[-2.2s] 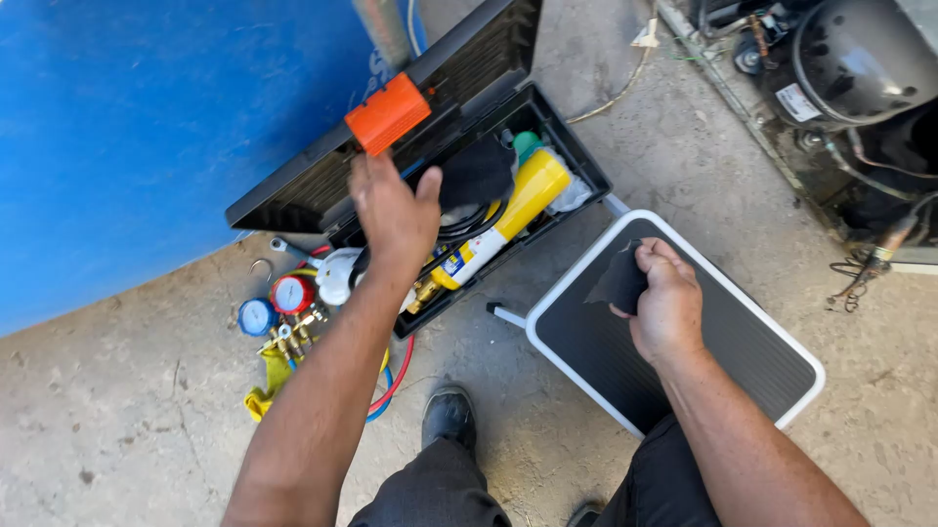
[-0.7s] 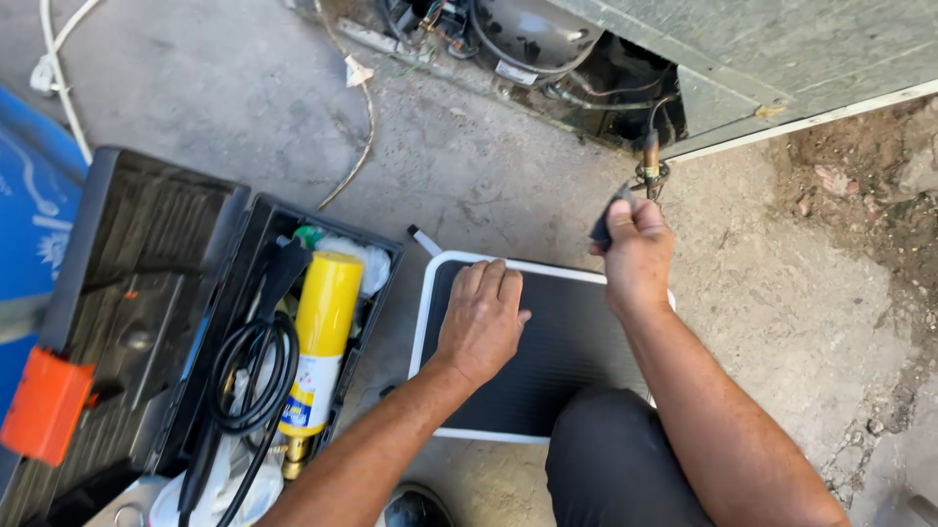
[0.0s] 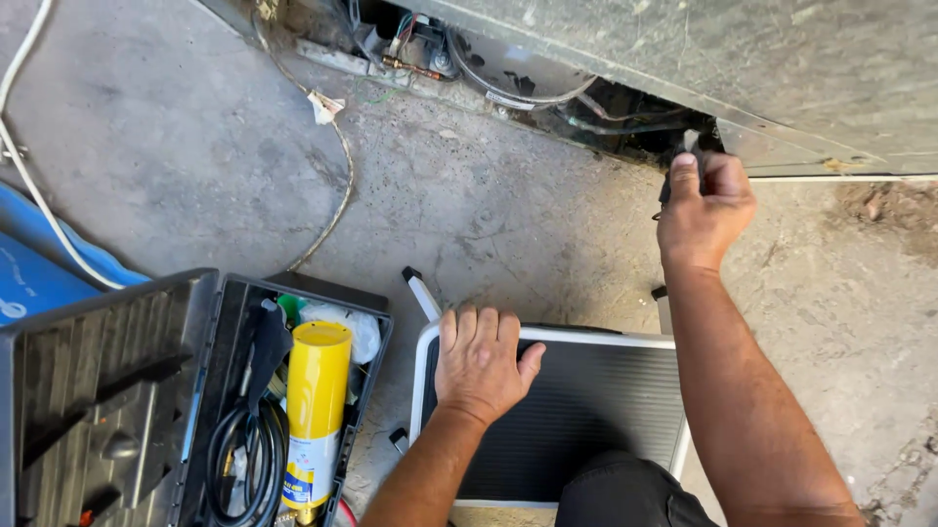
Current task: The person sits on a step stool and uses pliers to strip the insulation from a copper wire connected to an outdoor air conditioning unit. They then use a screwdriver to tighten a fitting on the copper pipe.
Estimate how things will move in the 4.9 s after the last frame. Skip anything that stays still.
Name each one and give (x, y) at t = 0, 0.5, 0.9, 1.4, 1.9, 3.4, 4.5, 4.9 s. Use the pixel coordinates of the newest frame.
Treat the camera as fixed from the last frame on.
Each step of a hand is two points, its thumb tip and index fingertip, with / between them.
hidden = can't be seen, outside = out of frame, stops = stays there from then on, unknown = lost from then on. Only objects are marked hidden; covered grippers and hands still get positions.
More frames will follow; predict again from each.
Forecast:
copper filter drier with thin tube: hidden hidden hidden hidden hidden (684, 153) (685, 184) (682, 183)
left hand: (549, 350)/(506, 325) (545, 342)/(509, 328) (546, 346)/(509, 330) (548, 345)/(507, 319) (545, 346)/(508, 333) (661, 216)/(661, 184) (662, 221)/(659, 206) (666, 222)/(661, 205)
right hand: (689, 158)/(686, 170) (673, 155)/(672, 165) (671, 158)/(670, 161) (669, 153)/(659, 170) (689, 149)/(676, 172) (691, 156)/(693, 176) (676, 181)/(663, 156) (674, 172)/(665, 153)

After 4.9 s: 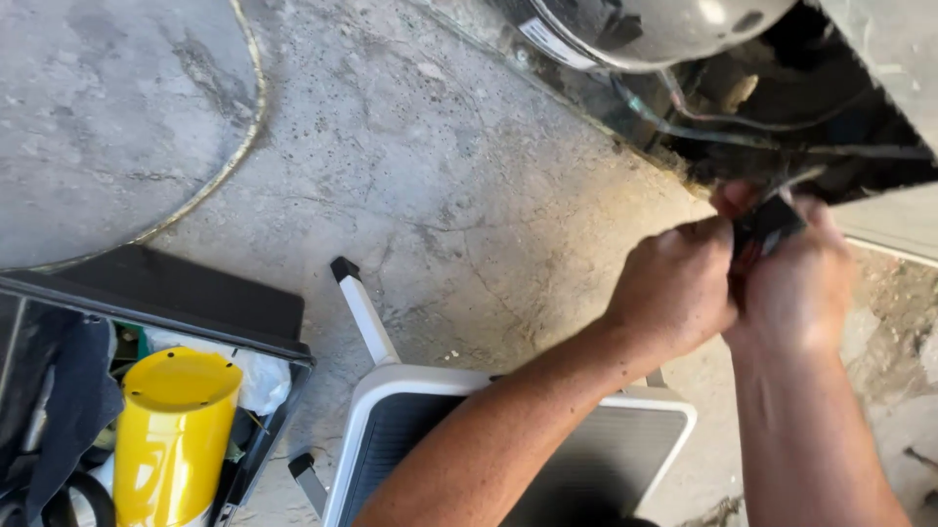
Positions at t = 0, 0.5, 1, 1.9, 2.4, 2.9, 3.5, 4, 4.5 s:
dark gray sandpaper piece: (767, 225) (760, 227) (852, 294) (767, 235) (790, 244) (765, 219) (743, 177) (748, 192) (767, 222)
copper filter drier with thin tube: (744, 230) (738, 231) (728, 234) (723, 233) (729, 238) (734, 238) (728, 240) stops
left hand: (717, 279)/(718, 257) (716, 281)/(718, 255) (717, 262)/(704, 258) (721, 264)/(720, 235) (717, 268)/(707, 265) (721, 267)/(714, 260) (713, 268)/(717, 259) (705, 272)/(704, 271) (708, 274)/(705, 269)
right hand: (760, 224)/(758, 195) (790, 198)/(782, 220) (883, 278)/(853, 294) (744, 232)/(791, 234) (799, 254)/(784, 289) (788, 220)/(789, 241) (758, 188)/(767, 199) (757, 206)/(770, 221) (802, 218)/(782, 237)

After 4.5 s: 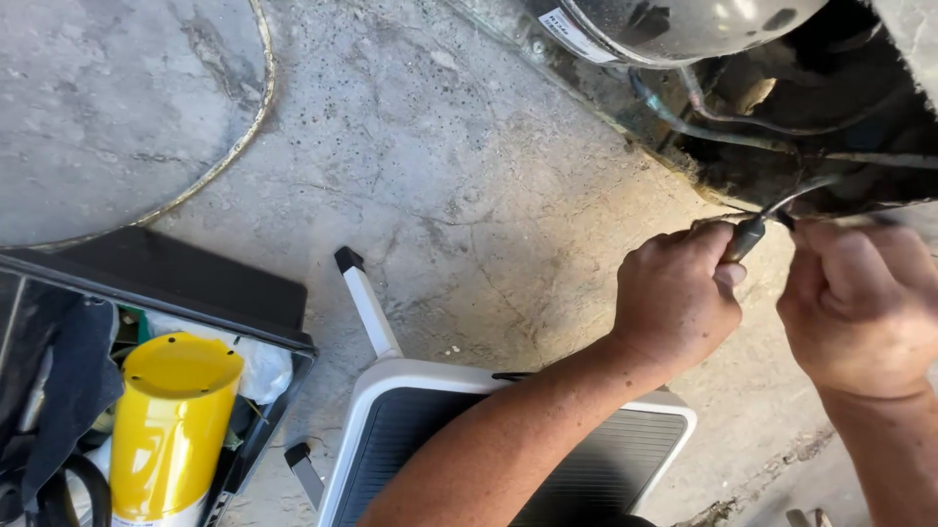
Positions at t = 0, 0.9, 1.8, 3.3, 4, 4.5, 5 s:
dark gray sandpaper piece: (788, 221) (773, 223) hidden (788, 228) (780, 187) (786, 196) (786, 200)
left hand: (724, 272)/(722, 266) (707, 277)/(723, 265) (714, 288)/(735, 272) (734, 265)/(733, 260) (726, 269)/(730, 255) (731, 266)/(735, 248) (723, 268)/(728, 253)
right hand: (825, 218)/(803, 236) (803, 230)/(808, 283) (765, 187)/(772, 234) (802, 245)/(791, 216) (806, 204)/(769, 179) (808, 225)/(772, 196) (822, 216)/(772, 196)

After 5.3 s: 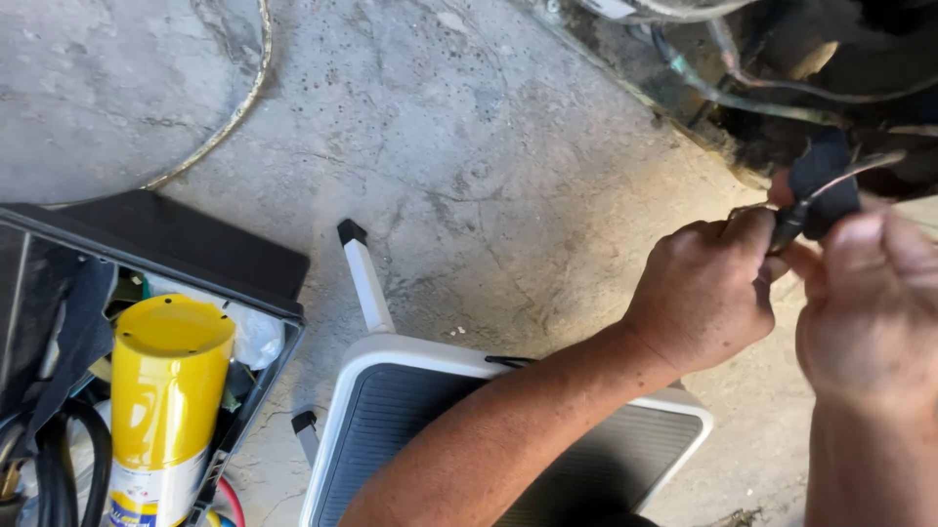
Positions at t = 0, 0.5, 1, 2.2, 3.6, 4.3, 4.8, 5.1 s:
dark gray sandpaper piece: (825, 183) (796, 162) (812, 170) (792, 155) (816, 179) (816, 193) (813, 260) (761, 233)
copper filter drier with thin tube: (784, 228) (783, 226) (791, 231) (774, 228) (770, 222) (768, 220) (778, 234) (803, 223)
left hand: (756, 265)/(759, 244) (755, 262)/(752, 248) (766, 268)/(761, 252) (755, 260)/(749, 250) (747, 249)/(745, 237) (750, 257)/(747, 231) (770, 274)/(763, 250) (772, 253)/(726, 262)
right hand: (862, 214)/(803, 192) (840, 178)/(783, 170) (851, 203)/(783, 156) (835, 179)/(770, 159) (819, 220)/(799, 188) (814, 213)/(815, 252) (840, 301)/(813, 301) (773, 255)/(816, 276)

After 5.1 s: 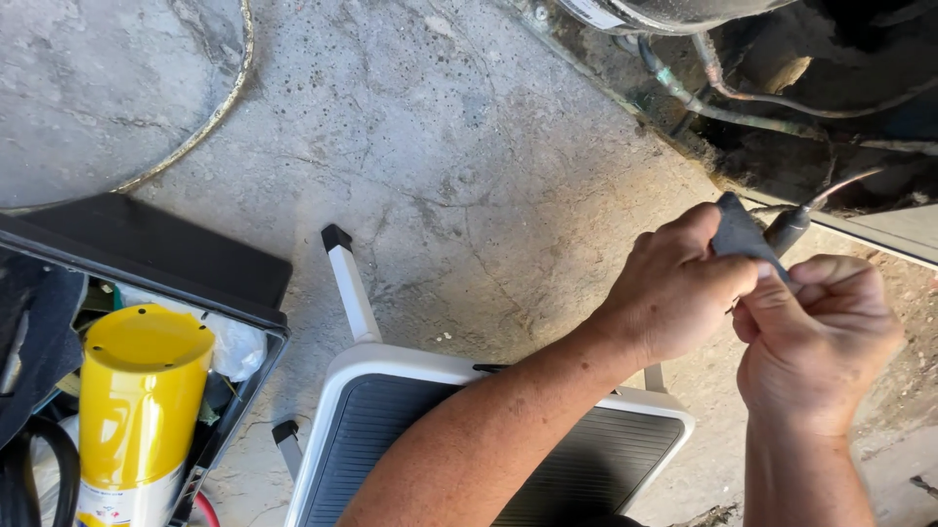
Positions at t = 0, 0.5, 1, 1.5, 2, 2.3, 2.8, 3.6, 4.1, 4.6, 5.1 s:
dark gray sandpaper piece: (744, 242) (727, 163) (833, 158) (804, 186) (835, 167) (814, 195) (855, 181) (824, 190) (834, 195) (824, 184) (803, 190)
copper filter drier with thin tube: (784, 231) (766, 220) hidden hidden hidden hidden hidden hidden hidden hidden hidden
left hand: (757, 262)/(712, 269) (717, 195)/(716, 217) (751, 232)/(788, 201) (766, 245)/(796, 182) (767, 207)/(817, 159) (770, 219)/(803, 180) (792, 197)/(833, 152) (766, 228)/(812, 164) (792, 204)/(817, 162) (766, 228)/(810, 167) (751, 218)/(782, 192)
right hand: (755, 262)/(796, 283) (750, 249)/(735, 251) (718, 287)/(702, 284) (706, 284)/(694, 280) (692, 281)/(684, 275) (684, 280)/(679, 273) (674, 283)/(672, 274) (675, 261)/(678, 248) (725, 220)/(737, 197) (735, 219)/(753, 189) (711, 242)/(707, 238)

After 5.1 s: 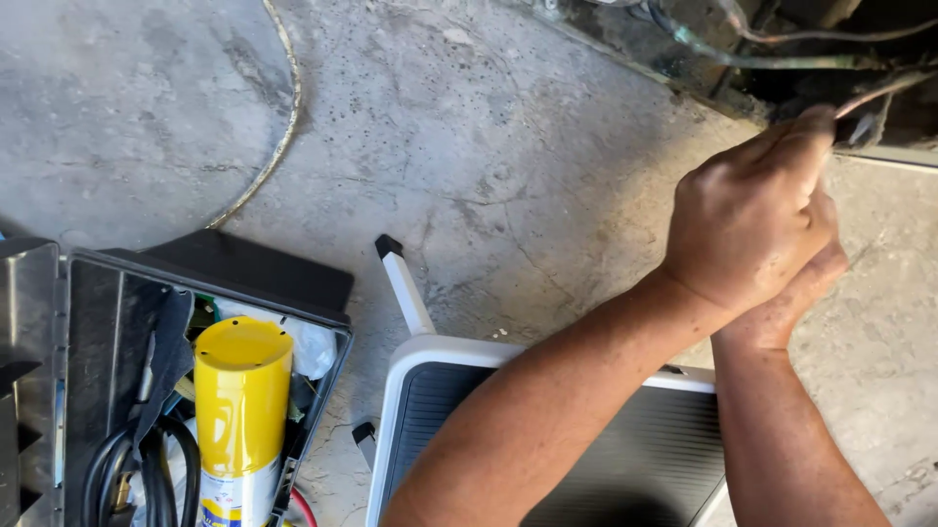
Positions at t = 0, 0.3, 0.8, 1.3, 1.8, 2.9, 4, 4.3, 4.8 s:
dark gray sandpaper piece: (854, 126) (817, 106) (739, 65) (876, 119) (889, 120) (839, 83) (899, 100) (933, 92) (836, 134)
copper filter drier with thin tube: hidden hidden (810, 164) hidden hidden hidden hidden hidden (830, 198)
left hand: (799, 166)/(828, 132) (810, 176)/(831, 139) (718, 85)/(709, 147) (839, 144)/(865, 145) (845, 150)/(877, 125) (797, 115)/(825, 142) (824, 175)/(869, 146) (872, 128)/(899, 141) (822, 119)/(814, 118)
right hand: (765, 203)/(759, 199) (766, 197)/(763, 209) (792, 198)/(774, 204) (782, 208)/(782, 201) (770, 206)/(766, 207) (780, 204)/(774, 193) (766, 212)/(764, 236) (795, 192)/(782, 205) (802, 198)/(830, 208)

